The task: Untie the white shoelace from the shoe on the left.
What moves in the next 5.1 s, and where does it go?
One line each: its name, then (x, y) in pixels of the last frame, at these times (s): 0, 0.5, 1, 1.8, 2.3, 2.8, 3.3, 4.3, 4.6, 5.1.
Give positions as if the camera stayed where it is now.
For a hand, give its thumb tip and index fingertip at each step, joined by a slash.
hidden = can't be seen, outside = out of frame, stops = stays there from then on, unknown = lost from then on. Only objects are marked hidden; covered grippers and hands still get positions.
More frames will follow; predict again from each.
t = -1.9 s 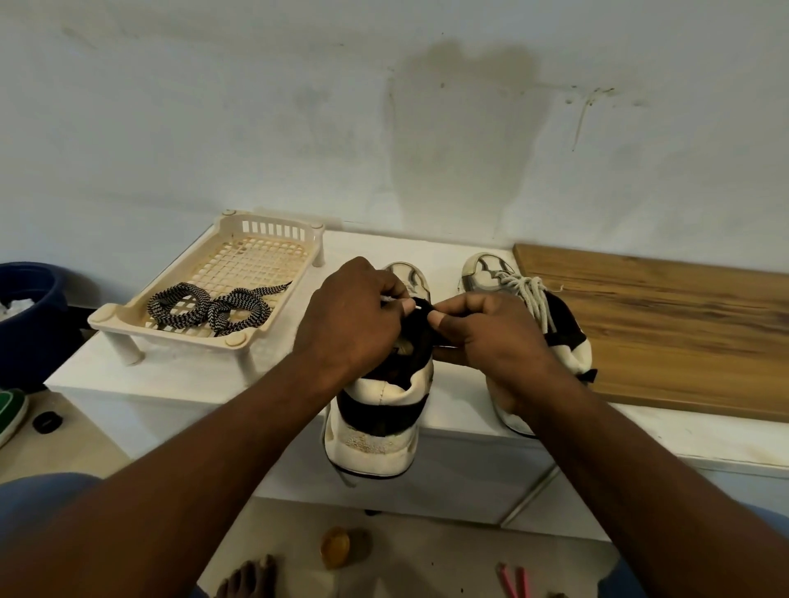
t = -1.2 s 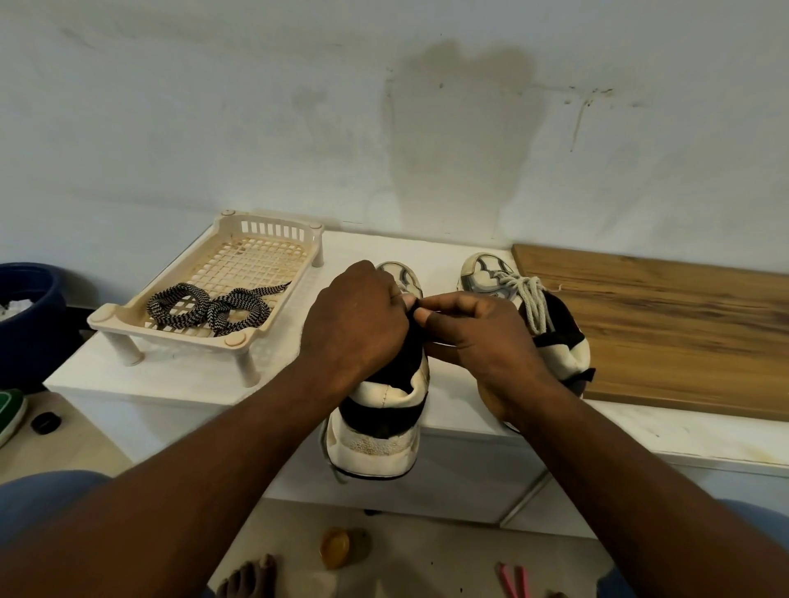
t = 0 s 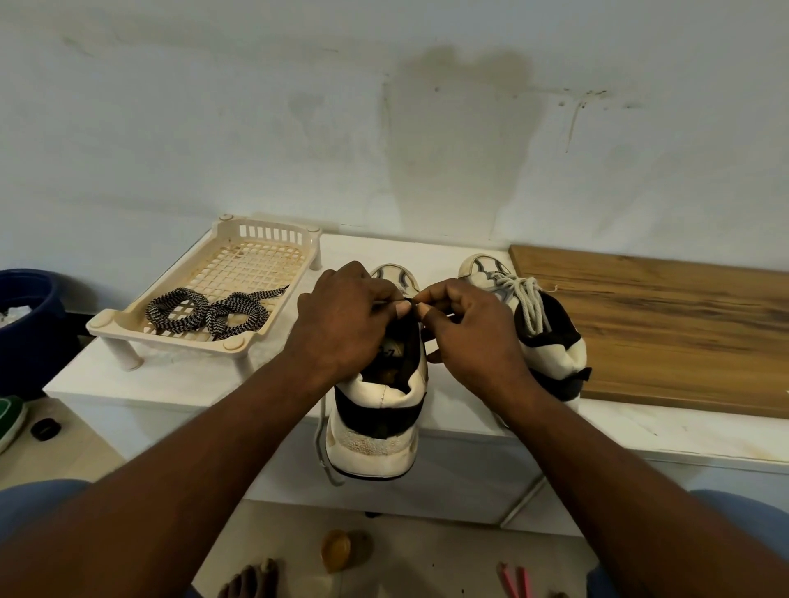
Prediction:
white shoelace: (408, 301) (400, 303) (401, 301) (408, 303) (402, 298) (402, 306) (430, 304) (397, 302) (410, 300) (391, 303)
left hand: (406, 298)/(405, 302) (405, 301)/(403, 301) (405, 297)/(409, 299) (405, 300)/(409, 296) (404, 300)/(407, 285) (410, 308)/(419, 307) (389, 312)/(410, 295) (393, 303)/(375, 293) (388, 301)/(368, 294) (359, 308)/(356, 313)
right hand: (426, 305)/(417, 302) (435, 302)/(425, 305) (425, 299)/(418, 301) (426, 311)/(421, 307) (426, 307)/(418, 311) (432, 314)/(421, 312) (472, 264)/(472, 253) (423, 306)/(432, 295) (431, 288)/(427, 304) (412, 309)/(415, 320)

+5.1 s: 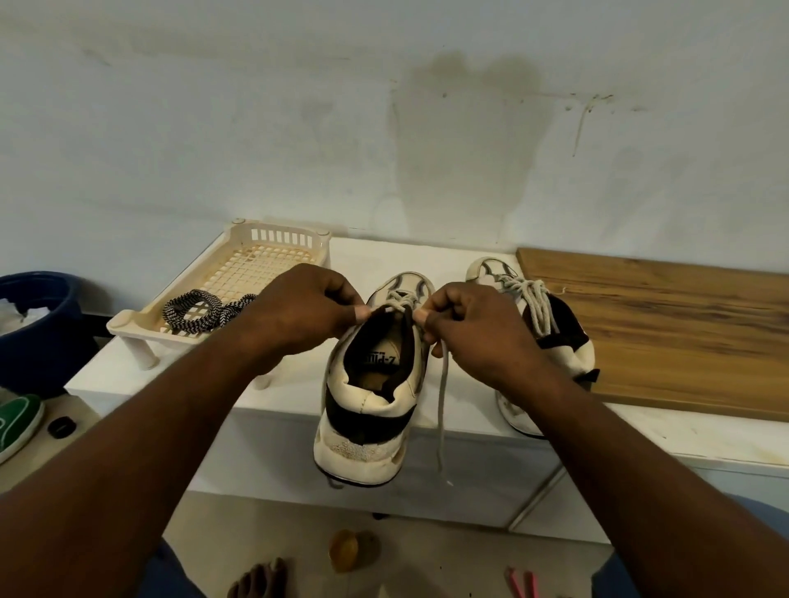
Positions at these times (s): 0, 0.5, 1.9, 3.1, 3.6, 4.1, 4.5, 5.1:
white shoelace: (398, 303) (397, 296) (419, 151) (391, 223) (390, 289) (388, 289) (405, 213) (389, 352)
left hand: (367, 309)/(364, 313) (358, 291)/(365, 295) outside (418, 16)/(415, 39) (407, 201)/(407, 205) (390, 225)/(386, 237) (351, 212)/(352, 215) (362, 356)/(347, 356)
right hand: (419, 310)/(421, 320) (434, 291)/(435, 297) outside (442, 55)/outside (429, 210)/(412, 231) (405, 240)/(407, 221) (468, 195)/(466, 200) (416, 355)/(427, 364)

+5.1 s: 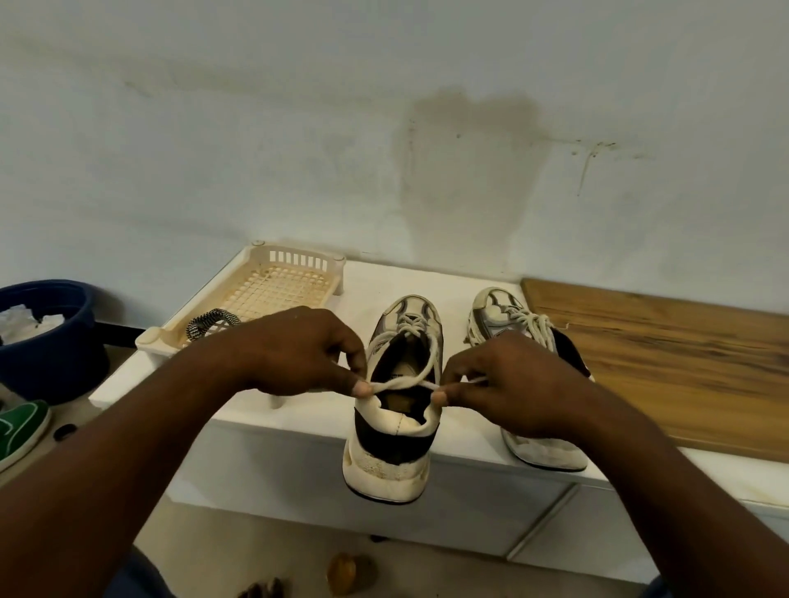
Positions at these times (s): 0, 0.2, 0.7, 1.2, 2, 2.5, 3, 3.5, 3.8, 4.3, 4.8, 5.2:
white shoelace: (404, 381) (414, 326) (413, 325) (416, 333) (412, 325) (414, 322) (413, 320) (411, 321) (420, 295) (413, 299) (413, 321) (414, 312)
left hand: (380, 384)/(365, 383) (370, 330)/(361, 338) (393, 327)/(395, 311) (394, 325)/(390, 325) (386, 287)/(397, 300) (397, 281)/(408, 280) (398, 279)/(409, 270) (397, 289)/(394, 278) (413, 292)/(416, 290) (414, 288)/(410, 290) (414, 297)/(408, 294) (407, 284)/(402, 296)
right hand: (430, 385)/(439, 394) (470, 308)/(470, 332) (437, 339)/(448, 319) (452, 328)/(457, 333) (452, 308)/(443, 314) (455, 277)/(432, 278) (449, 273)/(432, 270) (437, 295)/(429, 272) (426, 291)/(426, 282) (419, 300)/(433, 270) (426, 300)/(421, 291) (418, 298)/(424, 288)

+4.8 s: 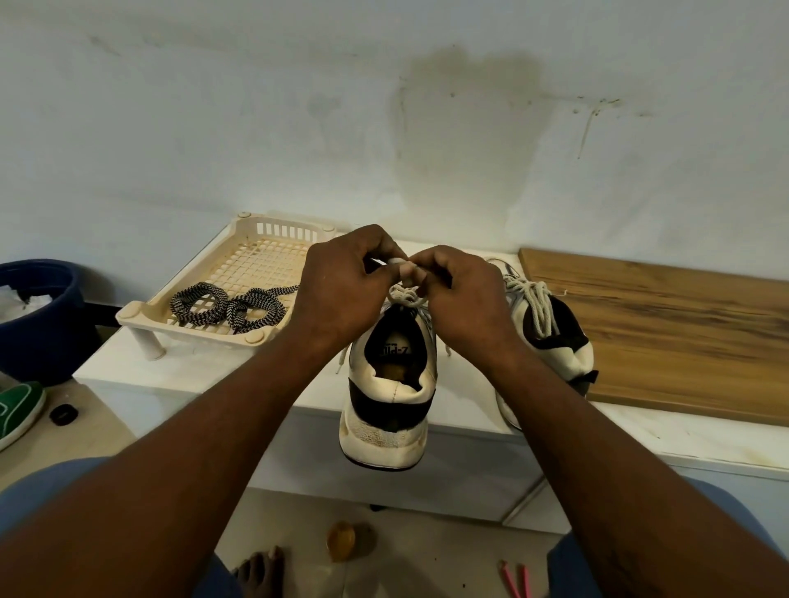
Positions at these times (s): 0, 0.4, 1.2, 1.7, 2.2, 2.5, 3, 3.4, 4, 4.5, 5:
white and black sneaker: (390, 374) (390, 374) (390, 374) (390, 374) (391, 375) (389, 377) (389, 379) (391, 382) (395, 356) (413, 330) (417, 330)
white and black sneaker: (550, 335) (550, 335) (550, 335) (550, 335) (550, 335) (550, 335) (550, 335) (550, 335) (550, 335) (521, 346) (518, 344)
white shoelace: (404, 290) (406, 281) (400, 296) (394, 301) (398, 323) (401, 312) (400, 301) (403, 309) (407, 287) stops
left hand: (405, 264)/(399, 261) (397, 251)/(392, 264) (367, 274)/(357, 271) (386, 293)/(382, 295) (393, 320)/(392, 327) (396, 333)/(385, 338) (384, 339)/(393, 350) (417, 374)/(408, 372) (408, 375)/(402, 355) (417, 358)/(408, 328) (433, 367)/(422, 324)
right hand: (418, 268)/(412, 258) (409, 266)/(415, 255) (441, 288)/(439, 293) (405, 324)/(412, 316) (408, 329)/(415, 322) (406, 334)/(409, 327) (402, 360)/(395, 349) (411, 362)/(411, 353) (409, 343)/(411, 338) (511, 348)/(538, 325) (498, 382)/(517, 336)

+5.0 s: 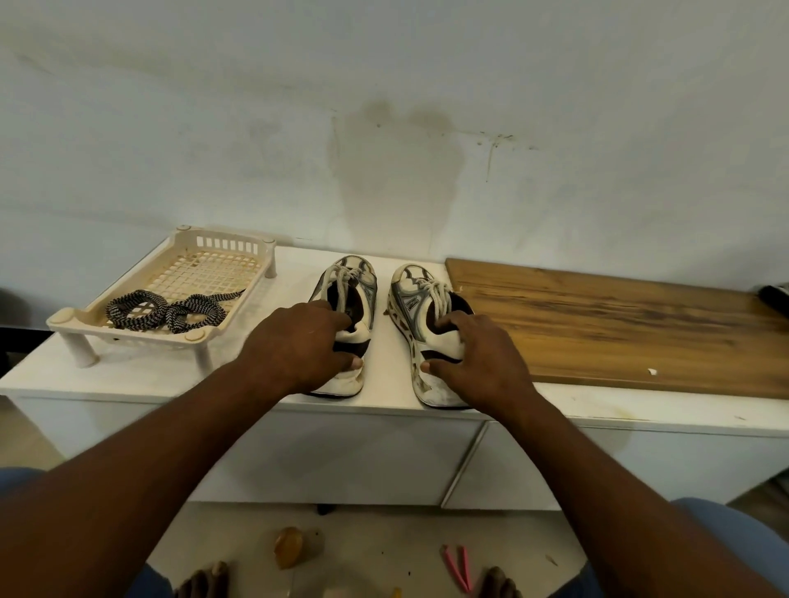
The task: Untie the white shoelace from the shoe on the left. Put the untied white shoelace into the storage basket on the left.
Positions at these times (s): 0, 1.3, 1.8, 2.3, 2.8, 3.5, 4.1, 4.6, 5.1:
white and black sneaker: (348, 324) (338, 316) (327, 345) stops
white and black sneaker: (432, 330) (404, 316) (420, 298) stops
small orange cup: (288, 546) (288, 546) (289, 544) (289, 542) (289, 540) (334, 559) (347, 559) (336, 567) hidden
small tape roll: hidden outside outside outside outside (356, 583) (367, 586) (354, 596) (351, 594)
yellow utility knife: (397, 593) (397, 593) (397, 593) (397, 593) (397, 593) (397, 593) (397, 593) outside outside
pink thread snips: (459, 568) (459, 568) (459, 568) (459, 568) (459, 568) (459, 568) (453, 563) outside (377, 594)
left hand: (362, 355)/(353, 321) (351, 395)/(343, 342) (328, 513)/(327, 501) (309, 578)/(298, 536) (301, 569)/(308, 535) outside/(348, 555) outside/(360, 568) outside/(346, 578) outside/(340, 579)
right hand: (418, 365)/(432, 326) (406, 385)/(423, 344) (395, 517)/(400, 508) outside/(359, 577) outside outside/(417, 596) (447, 577)/(456, 553) outside/(391, 597) outside

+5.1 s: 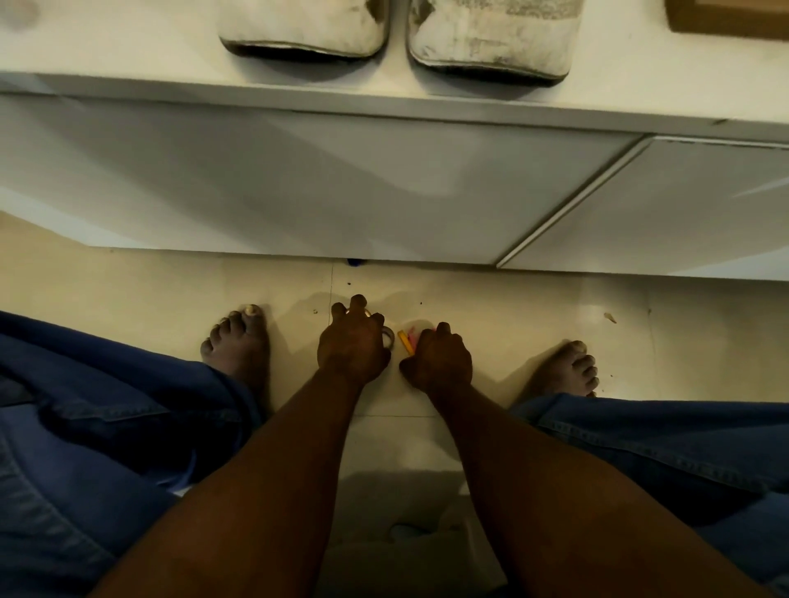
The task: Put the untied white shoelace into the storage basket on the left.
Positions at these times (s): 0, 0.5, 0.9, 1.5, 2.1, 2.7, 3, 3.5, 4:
small tape roll: (386, 337) (356, 299) (221, 244) hidden outside outside hidden hidden hidden
yellow utility knife: (406, 342) (387, 278) (281, 206) hidden outside outside outside outside hidden
pink thread snips: (414, 335) (395, 271) (316, 185) outside outside outside outside outside outside
left hand: (387, 352)/(375, 323) (362, 308)/(349, 281) (241, 261)/(225, 199) unknown
right hand: (402, 364)/(424, 342) (373, 304)/(393, 306) (259, 240)/(282, 259) unknown

